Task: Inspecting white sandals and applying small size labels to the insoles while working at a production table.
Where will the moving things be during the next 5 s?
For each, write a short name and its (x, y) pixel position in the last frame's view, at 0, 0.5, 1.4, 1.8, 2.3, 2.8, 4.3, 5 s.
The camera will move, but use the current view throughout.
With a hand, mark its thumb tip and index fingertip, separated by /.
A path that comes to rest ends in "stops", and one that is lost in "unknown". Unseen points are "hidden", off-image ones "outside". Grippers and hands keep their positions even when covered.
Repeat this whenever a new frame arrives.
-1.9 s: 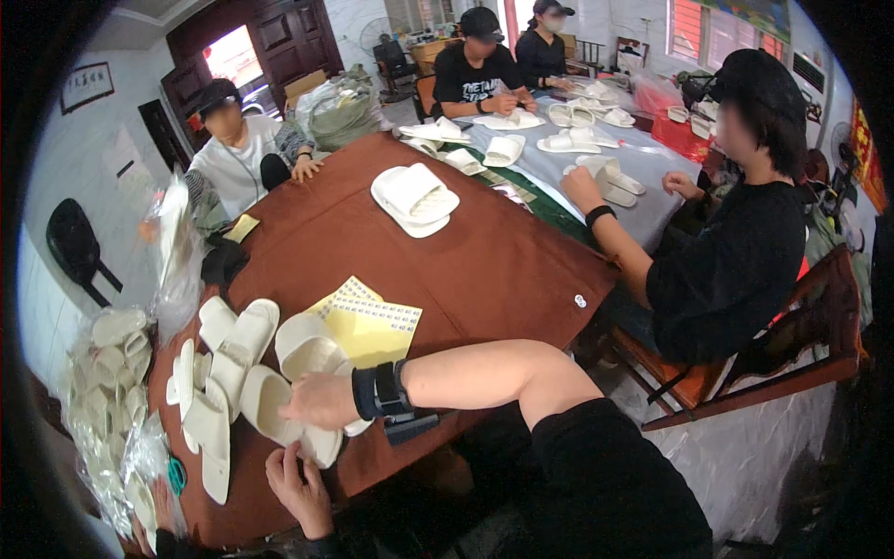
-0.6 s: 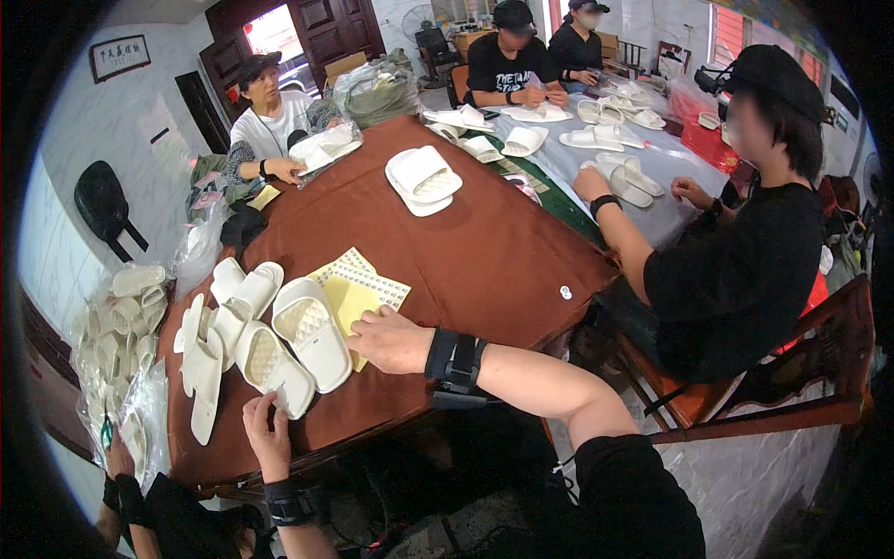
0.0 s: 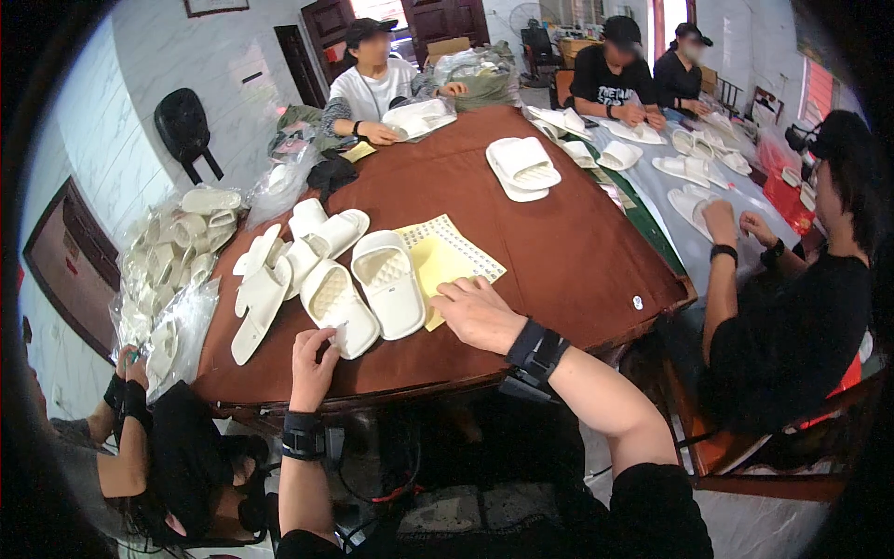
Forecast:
white slide sandal: (338, 307) (344, 310) (365, 308) (371, 283) (362, 231) (382, 208) (538, 191) (538, 191)
white slide sandal: (388, 284) (388, 284) (405, 288) (426, 196) (457, 203) (469, 225) (587, 212) (587, 212)
white slide sandal: (260, 310) (260, 310) (260, 310) (260, 310) (260, 310) (260, 310) (311, 292) (414, 341)
white slide sandal: hidden hidden hidden hidden hidden hidden (258, 320) (327, 307)
left hand: (330, 349)/(328, 332) (315, 317)/(304, 296) (333, 298)/(323, 265) (327, 285)/(314, 257) (362, 254)/(312, 216) (401, 243)/(353, 207) (319, 325)/(311, 317) (365, 364)/(357, 343)
right hand: (448, 313)/(439, 308) (429, 279)/(417, 268) (412, 268)/(405, 242) (447, 194)/(452, 142) (491, 198)/(521, 147) (478, 255)/(475, 247) (554, 241)/(549, 220) (444, 293)/(435, 292)

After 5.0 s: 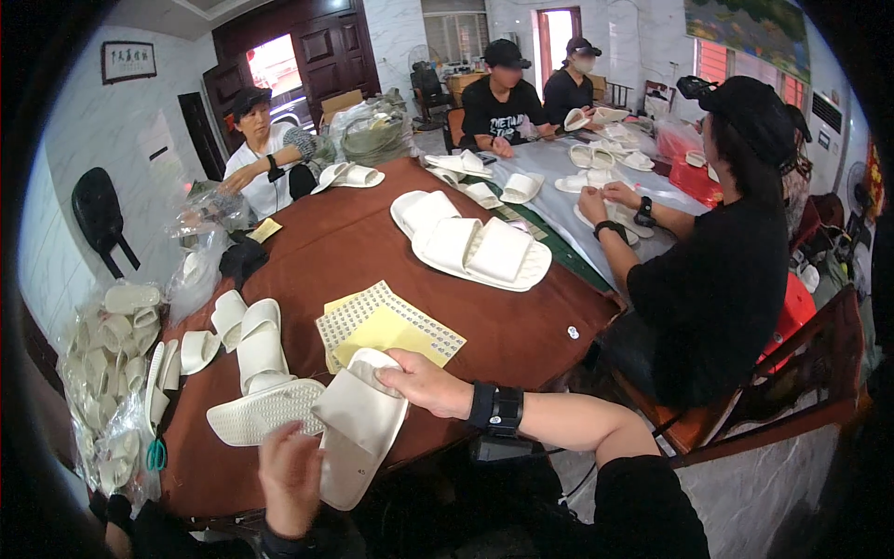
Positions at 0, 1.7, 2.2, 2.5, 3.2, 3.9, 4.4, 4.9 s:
white slide sandal: (359, 426) (364, 443) (368, 444) (372, 438) (349, 403) (334, 407) (321, 407) (321, 407)
white slide sandal: (265, 412) (294, 414) (280, 421) (283, 437) (279, 405) (272, 420) (275, 413) (275, 413)
left hand: (319, 460)/(305, 442) (282, 434)/(278, 382) (262, 438)/(252, 382) (277, 460)/(259, 401) (303, 434)/(272, 383) (290, 418)/(279, 370) (246, 452)/(240, 435) (307, 466)/(291, 446)
right hand: (375, 372)/(365, 372) (371, 390)/(357, 383) (375, 384)/(359, 375) (377, 383)/(364, 380) (364, 331)/(354, 333) (332, 336)/(320, 322) (347, 357)/(336, 346) (364, 396)/(346, 391)

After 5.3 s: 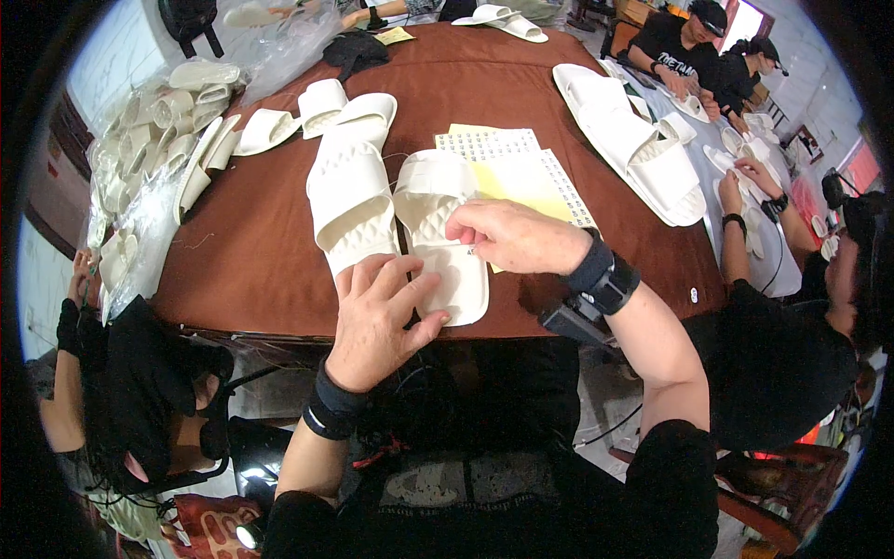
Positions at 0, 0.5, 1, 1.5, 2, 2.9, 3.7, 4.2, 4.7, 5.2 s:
left hand: (437, 317)/(432, 279) (443, 294)/(432, 261) (403, 235)/(414, 236) (421, 260)/(422, 250) stops
right hand: (476, 244)/(455, 234) (479, 246)/(455, 234) (482, 251)/(459, 238) (480, 251)/(459, 237) (479, 252)/(464, 237) (473, 242)/(467, 234) (472, 248)/(457, 248) (474, 250)/(457, 256) (485, 243)/(464, 251) (476, 245)/(457, 253)

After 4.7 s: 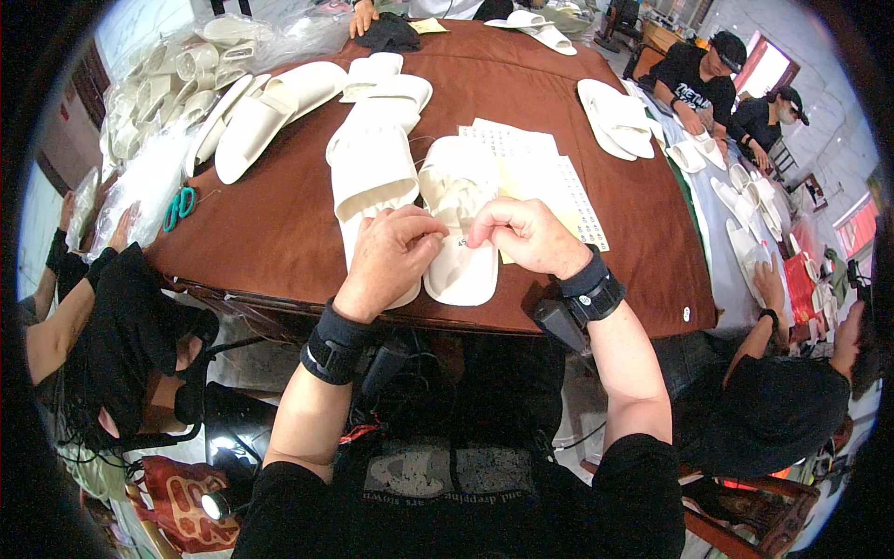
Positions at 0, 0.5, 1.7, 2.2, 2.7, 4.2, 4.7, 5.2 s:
white slide sandal: (460, 219) (460, 219) (461, 217) (463, 211) (545, 98) hidden hidden hidden
white slide sandal: (374, 198) (374, 198) (376, 219) (371, 222) (482, 178) hidden hidden hidden
white slide sandal: (380, 117) (380, 117) (380, 117) (380, 117) (380, 117) (403, 115) (430, 148) (330, 111)
white slide sandal: (404, 94) (404, 94) (404, 94) (404, 94) (404, 94) (457, 68) (528, 111) (569, 83)
left hand: (433, 237)/(436, 232) (432, 237)/(435, 232) (343, 248)/(335, 205) (337, 247)/(329, 207) (332, 244)/(323, 208) (354, 148)/(370, 132) (335, 181)/(358, 152) (277, 191)/(294, 166)
right hand: (497, 234)/(476, 239) (489, 234)/(469, 239) (479, 187)/(466, 151) (473, 168)/(469, 153) (587, 54)/(579, 29) (593, 141)/(590, 117) (604, 101)/(582, 107) (651, 127)/(637, 123)

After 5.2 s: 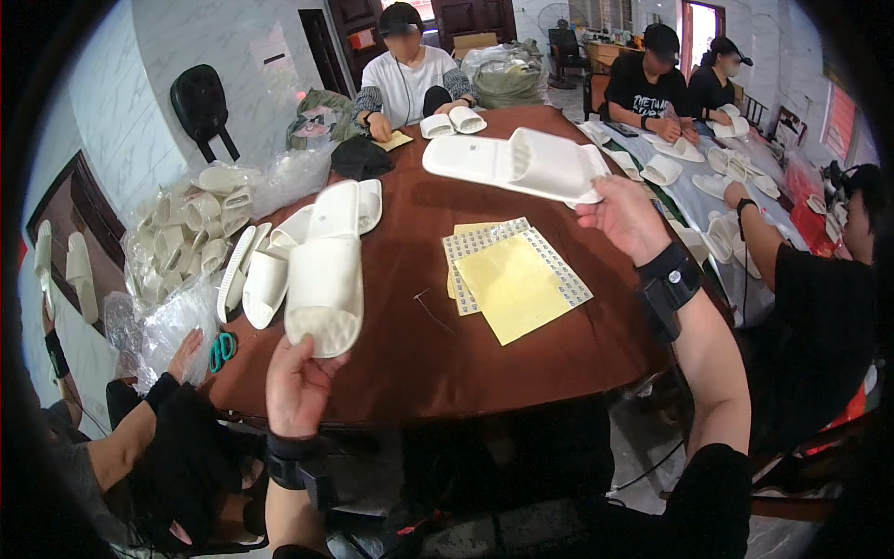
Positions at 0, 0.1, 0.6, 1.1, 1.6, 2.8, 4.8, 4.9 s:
white slide sandal: (326, 271) (352, 280) (444, 307) (430, 310) (458, 326) (384, 314) (378, 303) (378, 303)
white slide sandal: (520, 165) (503, 182) (494, 221) (493, 249) (453, 249) (443, 279) stops
left hand: (304, 338)/(312, 313) (330, 343)/(344, 322) (407, 311)/(405, 292) (434, 285)/(425, 287) (435, 291)/(443, 262) (383, 280)/(399, 276) (433, 326)/(441, 324) (433, 325)/(441, 323)
right hand: (598, 177)/(586, 179) (574, 193)/(560, 190) (556, 228)/(546, 230) (545, 257)/(535, 257) (514, 259)/(505, 261) (470, 265)/(461, 233) (468, 296)/(451, 284) (468, 293)/(450, 282)

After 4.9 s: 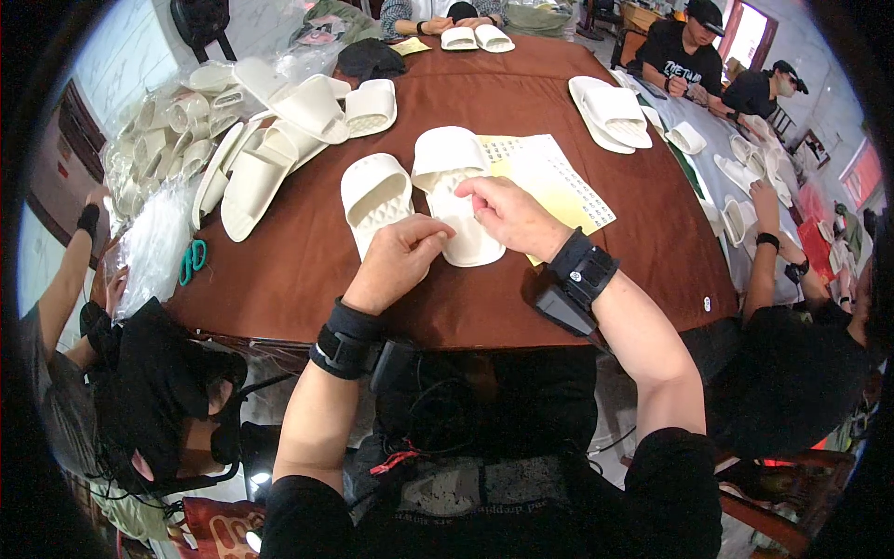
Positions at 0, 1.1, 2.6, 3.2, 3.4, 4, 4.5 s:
left hand: (438, 236)/(446, 235) (440, 233)/(448, 232) (437, 235)/(445, 234) (438, 241)/(447, 240) (438, 239)/(446, 237) (302, 146)/(314, 141) (334, 152)/(344, 150)
right hand: (480, 206)/(462, 191) (478, 199)/(465, 188) (452, 209)/(444, 194) (460, 218)/(443, 198) (455, 207)/(443, 192) (460, 197)/(447, 185) (461, 165)/(437, 139)

